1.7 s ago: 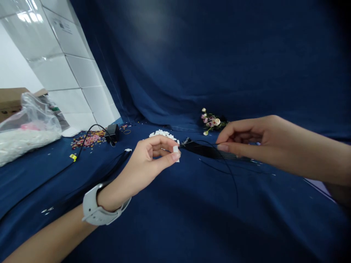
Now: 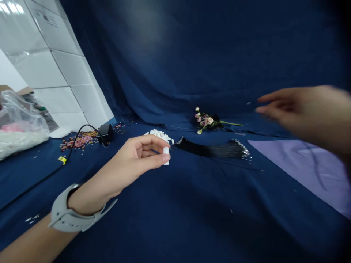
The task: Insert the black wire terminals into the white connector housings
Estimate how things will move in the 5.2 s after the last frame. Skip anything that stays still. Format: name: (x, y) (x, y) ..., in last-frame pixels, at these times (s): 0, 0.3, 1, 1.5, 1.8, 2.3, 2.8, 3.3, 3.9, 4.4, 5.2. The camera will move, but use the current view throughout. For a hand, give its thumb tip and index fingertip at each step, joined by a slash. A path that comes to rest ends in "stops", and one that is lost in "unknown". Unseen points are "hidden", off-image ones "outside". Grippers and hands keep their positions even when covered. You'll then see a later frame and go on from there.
white connector housing: (166, 156) (171, 160) (170, 161) (174, 163) (175, 164) (176, 168) (162, 152) (166, 155) (163, 150) (171, 159) (170, 155)
thin black wire: hidden hidden (183, 148) (187, 152) (189, 153) hidden hidden hidden hidden hidden hidden
thin black wire: (269, 104) (260, 115) (220, 163) (225, 168) (227, 172) (209, 170) (209, 152) (211, 153) hidden hidden hidden
thin black wire: hidden hidden hidden hidden hidden hidden hidden (207, 148) (225, 127) (207, 150) (215, 156)
left hand: (173, 154)/(170, 149) (183, 158)/(175, 152) (182, 162)/(177, 154) (183, 164)/(180, 155) (184, 166)/(183, 157) (185, 177)/(185, 160) (173, 149)/(169, 145) (177, 154)/(171, 148) (174, 149)/(168, 127) (178, 159)/(180, 150) (180, 156)/(177, 144)

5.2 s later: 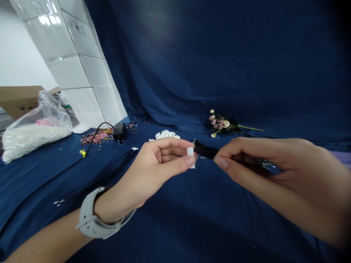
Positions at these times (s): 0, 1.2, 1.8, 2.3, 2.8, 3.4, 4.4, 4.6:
white connector housing: (191, 157) (199, 166) (199, 166) (196, 163) (200, 166) (200, 168) stops
thin black wire: hidden hidden hidden hidden (226, 166) (221, 166) (218, 165) hidden
thin black wire: (241, 161) (244, 173) (241, 170) (246, 170) (245, 186) (236, 188) (235, 188) hidden
left hand: (202, 158)/(198, 146) (206, 168)/(207, 154) (206, 169)/(208, 154) (204, 167)/(204, 153) (209, 166)/(203, 158) (207, 169)/(204, 159) (209, 170)/(203, 160) (210, 173)/(202, 160)
right hand: (220, 161)/(221, 173) (218, 165)/(220, 179) (218, 162)/(215, 175) (228, 166)/(229, 182) (247, 197)/(228, 196) (239, 186)/(223, 193) (233, 184)/(225, 193) unknown

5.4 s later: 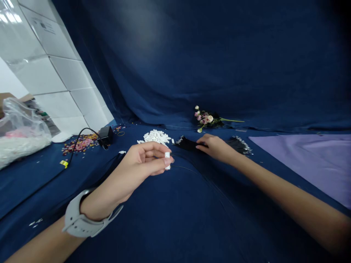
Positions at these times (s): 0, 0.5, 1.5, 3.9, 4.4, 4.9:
thin black wire: hidden (207, 140) (219, 138) hidden hidden (201, 171)
left hand: (180, 156)/(172, 152) (179, 158)/(173, 154) (175, 157)/(174, 152) (170, 153)/(176, 150) (172, 153)/(178, 151) (176, 158)/(179, 149)
right hand: (195, 144)/(197, 143) (197, 138)/(199, 138) (201, 140)/(201, 145) unknown

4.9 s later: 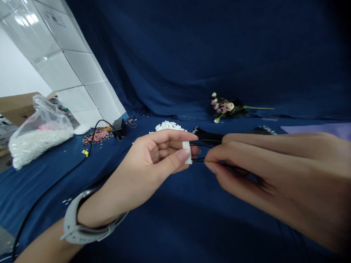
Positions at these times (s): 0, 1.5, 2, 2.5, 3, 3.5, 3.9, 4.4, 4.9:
white connector housing: (187, 152) (184, 152) (184, 151) (180, 147) (173, 137) (174, 140) (176, 144) stops
thin black wire: (228, 164) (216, 167) (215, 166) (211, 161) hidden hidden hidden hidden hidden
thin black wire: hidden hidden (219, 142) (232, 126) (238, 142) (230, 146) (230, 151) (230, 157) (225, 159)
left hand: (197, 149)/(201, 138) (193, 148)/(195, 143) (191, 147)/(192, 142) (188, 142)/(189, 138) (182, 131)/(183, 124) (182, 134)/(185, 126) (184, 138)/(189, 129) (190, 140)/(192, 131) (187, 139)/(191, 129)
right hand: (221, 162)/(222, 156) (215, 134)/(218, 133) (200, 148)/(199, 143) (209, 127)/(210, 131) (208, 140)/(213, 149) (203, 145)/(212, 154) (208, 147)/(215, 159) (209, 157)/(219, 164) (208, 159)/(207, 170)

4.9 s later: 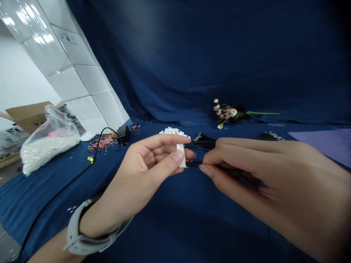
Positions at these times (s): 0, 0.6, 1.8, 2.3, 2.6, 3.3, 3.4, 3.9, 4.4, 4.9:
white connector housing: (182, 156) (177, 147) (173, 136) (164, 148) (167, 135) (207, 140) (208, 142) (216, 146) (222, 151) (227, 157)
thin black wire: (228, 169) (212, 159) hidden hidden hidden hidden hidden hidden hidden hidden
thin black wire: hidden hidden hidden (307, 72) outside (291, 143) (303, 140) (318, 150) (320, 156) (316, 162)
left hand: (190, 149)/(193, 140) (186, 145)/(185, 136) (174, 133)/(177, 135) (166, 148)/(175, 144) (172, 133)/(175, 130) (220, 138)/(218, 130) (223, 141)/(221, 133) (233, 143)/(226, 136) (238, 150)/(233, 137) (238, 152)/(235, 142)
right hand: (211, 168)/(210, 179) (239, 157)/(242, 164) unknown

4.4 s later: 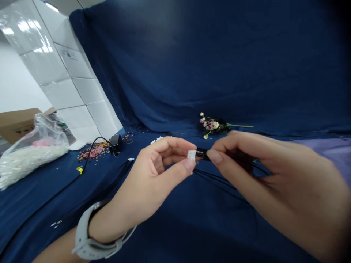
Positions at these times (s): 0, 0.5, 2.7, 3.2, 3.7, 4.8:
white connector housing: (191, 159) (196, 163) (171, 150) (171, 149) (179, 160) (184, 163)
thin black wire: hidden hidden (218, 133) (231, 133) (225, 160) (225, 161)
left hand: (201, 158)/(198, 149) (202, 159)/(201, 152) (180, 144)/(178, 141) (180, 145)/(178, 142) (189, 153)/(186, 150) (193, 159)/(190, 152)
right hand: (210, 153)/(214, 162) (221, 158)/(224, 169) (204, 132)/(207, 132) (220, 134)/(211, 138) (206, 152)/(201, 161) (205, 159)/(207, 166)

